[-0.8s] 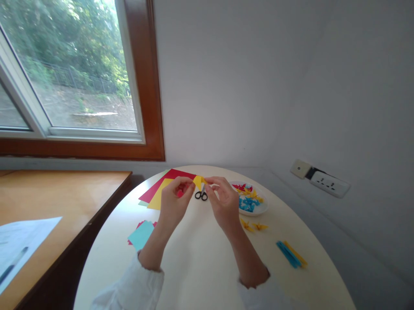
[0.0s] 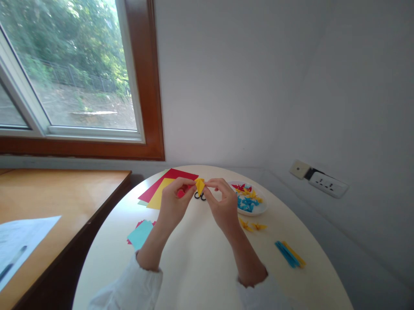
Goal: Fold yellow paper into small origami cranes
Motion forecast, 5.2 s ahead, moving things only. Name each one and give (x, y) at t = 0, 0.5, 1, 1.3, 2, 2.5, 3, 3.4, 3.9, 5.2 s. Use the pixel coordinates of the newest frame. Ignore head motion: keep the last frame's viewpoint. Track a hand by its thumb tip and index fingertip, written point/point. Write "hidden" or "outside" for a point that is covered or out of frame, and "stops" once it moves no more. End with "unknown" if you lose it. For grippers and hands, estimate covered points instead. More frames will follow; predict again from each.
right hand: (206, 186)/(203, 187) (205, 186)/(203, 187) (205, 187)/(201, 186) (203, 187)/(201, 186) (205, 188)/(202, 190) (203, 187)/(203, 187) (203, 186)/(206, 184) (201, 188)/(203, 184) (196, 188)/(195, 191) (205, 185)/(202, 186)

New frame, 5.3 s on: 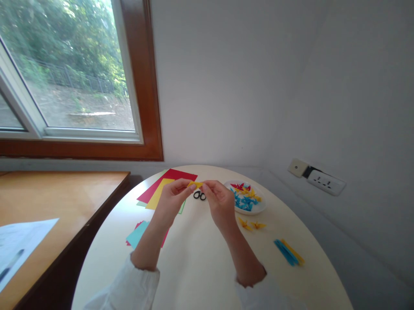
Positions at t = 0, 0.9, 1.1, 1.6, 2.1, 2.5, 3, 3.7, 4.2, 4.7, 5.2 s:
left hand: (198, 185)/(198, 186) (197, 184)/(198, 189) (196, 183)/(196, 188) (198, 189)/(194, 178) (196, 184)/(195, 180) (193, 182)/(194, 179) (192, 181)/(194, 180) (199, 189)/(199, 182) (196, 188)/(197, 183) stops

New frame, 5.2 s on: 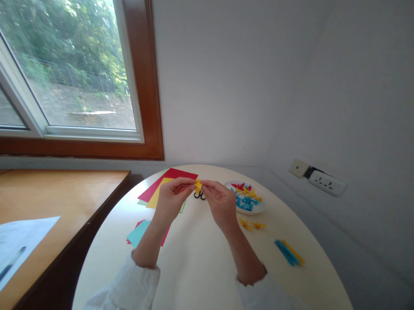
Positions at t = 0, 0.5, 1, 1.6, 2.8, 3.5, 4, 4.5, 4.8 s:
right hand: (201, 187)/(198, 183) (201, 185)/(201, 182) (202, 186)/(206, 182) (204, 188)/(206, 189) (200, 188)/(199, 178) (200, 186)/(199, 182) (199, 186)/(198, 186) stops

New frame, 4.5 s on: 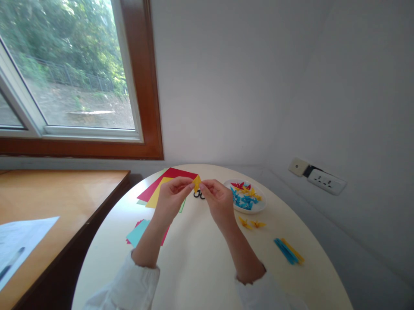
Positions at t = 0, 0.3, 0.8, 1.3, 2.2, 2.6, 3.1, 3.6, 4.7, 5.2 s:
small folded yellow origami paper: (197, 183) (198, 182) (199, 188) (203, 194) (207, 192) (207, 192) (209, 192) (204, 192) stops
left hand: (196, 185)/(195, 184) (199, 184)/(199, 186) (202, 190)/(198, 197) (204, 186)/(206, 203) (209, 189)/(197, 207) (207, 191)/(197, 207) (206, 189)/(199, 204) (201, 184)/(198, 201) (205, 185)/(197, 201) (203, 184)/(190, 200)
right hand: (199, 184)/(197, 185) (200, 184)/(199, 187) (201, 184)/(206, 198) (203, 182)/(206, 201) (202, 182)/(207, 200) (204, 183)/(202, 199) (203, 184)/(203, 200) (209, 180)/(212, 199) (207, 183)/(208, 202) (207, 182)/(209, 200)

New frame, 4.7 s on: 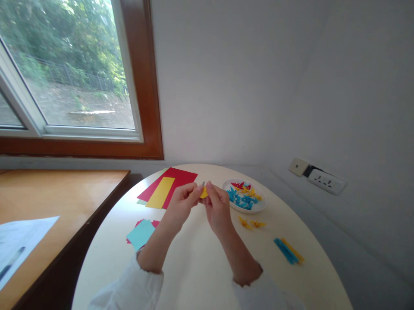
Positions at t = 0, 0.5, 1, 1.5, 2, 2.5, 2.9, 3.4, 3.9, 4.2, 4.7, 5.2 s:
small folded yellow origami paper: (204, 193) (204, 192) (204, 191) (204, 189) (205, 188) (200, 185) (200, 183) stops
left hand: (206, 185)/(197, 201) (204, 184)/(191, 200) (201, 183)/(190, 200) (206, 195)/(204, 181) (202, 189)/(201, 185) (199, 186)/(198, 186) stops
right hand: (208, 183)/(209, 202) (207, 182)/(209, 200) (209, 181)/(211, 199) (212, 180)/(215, 200) (224, 178)/(221, 186) (205, 186)/(203, 183) stops

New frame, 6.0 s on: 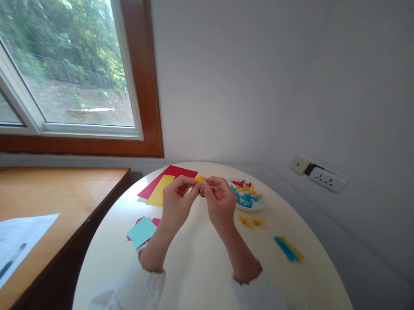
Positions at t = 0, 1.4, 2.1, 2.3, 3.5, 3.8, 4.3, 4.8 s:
small folded yellow origami paper: (201, 180) (198, 187) (200, 190) (200, 190) (193, 182) (197, 186) (201, 234) (201, 243)
left hand: (202, 184)/(198, 186) (202, 180)/(194, 195) (207, 182)/(200, 196) (207, 182)/(199, 196) (193, 176)/(189, 180) (199, 183)/(195, 185) (204, 231)/(200, 227) (204, 238)/(201, 240)
right hand: (204, 182)/(204, 182) (205, 181)/(207, 188) (206, 180)/(209, 200) (206, 180)/(209, 201) (207, 179)/(208, 200) (211, 185)/(212, 196) (208, 238)/(206, 227) (203, 247)/(203, 239)

